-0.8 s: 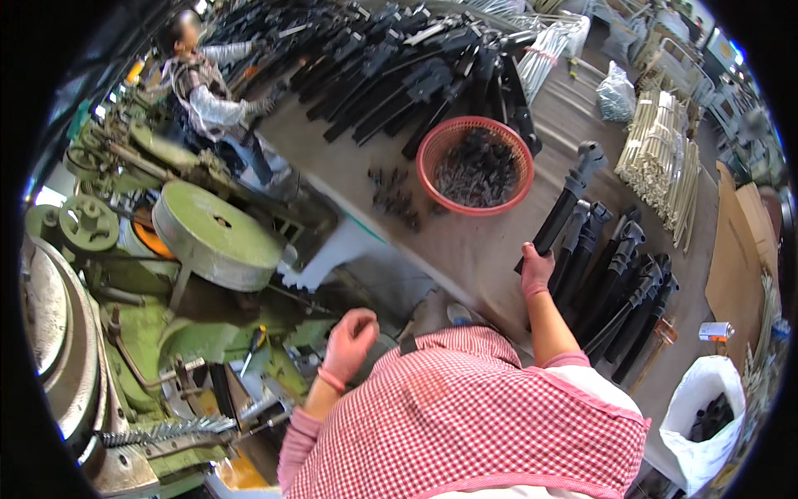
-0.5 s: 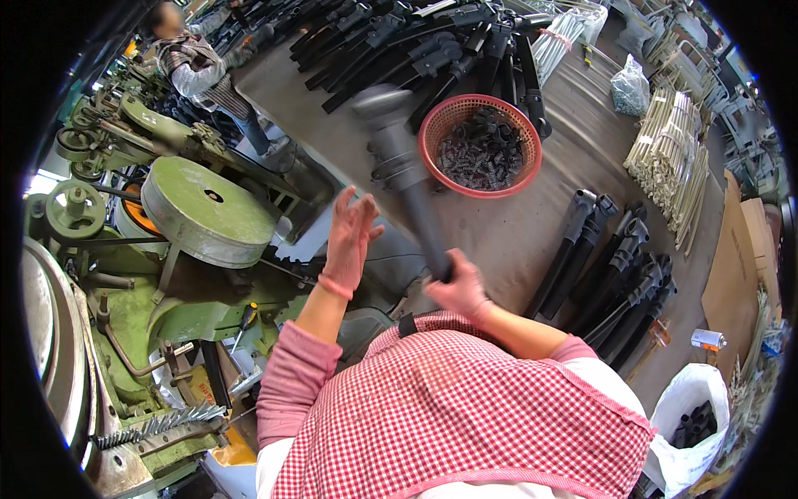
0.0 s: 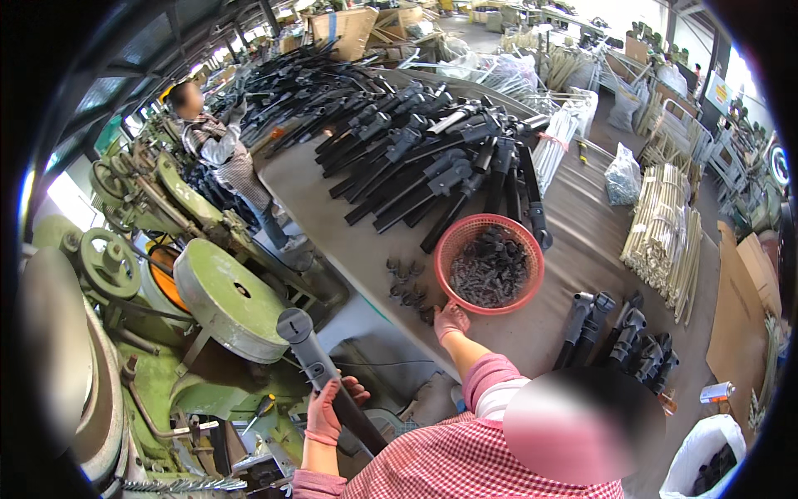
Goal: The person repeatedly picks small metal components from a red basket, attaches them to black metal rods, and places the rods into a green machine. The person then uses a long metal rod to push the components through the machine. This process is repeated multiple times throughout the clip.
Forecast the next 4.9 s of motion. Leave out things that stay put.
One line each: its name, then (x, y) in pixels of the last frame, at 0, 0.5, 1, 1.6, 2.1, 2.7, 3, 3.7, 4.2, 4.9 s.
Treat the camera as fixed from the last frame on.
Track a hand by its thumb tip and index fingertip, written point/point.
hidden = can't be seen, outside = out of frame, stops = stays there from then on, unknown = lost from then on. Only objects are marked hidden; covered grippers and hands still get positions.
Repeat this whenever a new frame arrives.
black rod with grey joint head: (335, 395) (312, 398) (315, 438) (299, 487) (303, 497) (307, 469) (316, 471) outside outside (287, 498)
small grey clip component: (438, 311) (474, 340) (344, 400) (287, 459) (319, 468) (329, 444) (326, 444) (288, 470) (271, 472) (277, 472)
left hand: (334, 383)/(340, 374) (333, 414)/(306, 381) (330, 443)/(278, 413) (315, 486)/(273, 475) (321, 496)/(281, 481) (327, 469)/(283, 447) (334, 473)/(290, 450) (317, 498)/(275, 489) outside/(267, 495) (303, 497)/(280, 494)
right hand: (436, 307)/(454, 300) (471, 348)/(479, 335) (362, 405)/(352, 396) (286, 454)/(291, 452) (310, 459)/(317, 469) (341, 445)/(335, 440) (336, 450)/(332, 442) (289, 465)/(290, 462) (271, 472)/(269, 468) (275, 471)/(281, 468)

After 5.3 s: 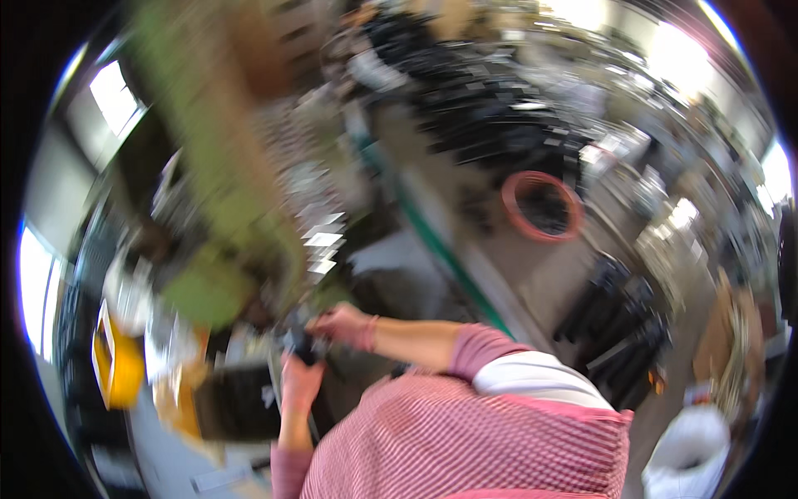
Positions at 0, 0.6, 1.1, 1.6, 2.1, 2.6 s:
black rod with grey joint head: (303, 357) (374, 319) (447, 229) (500, 134) (507, 142) (507, 142)
black rod with grey joint head: (585, 289) (585, 289) (585, 289) (585, 289) (576, 297) (500, 237)
left hand: (319, 363)/(294, 347) (366, 376)/(356, 363) (438, 296)/(432, 292) (412, 335)/(405, 332) (420, 326)/(415, 321) (473, 215)/(467, 213)
right hand: (307, 324)/(308, 324) (374, 266)/(372, 276) (431, 241)/(432, 243) (469, 147)/(474, 137) (563, 299)/(583, 297) (503, 251)/(498, 244)

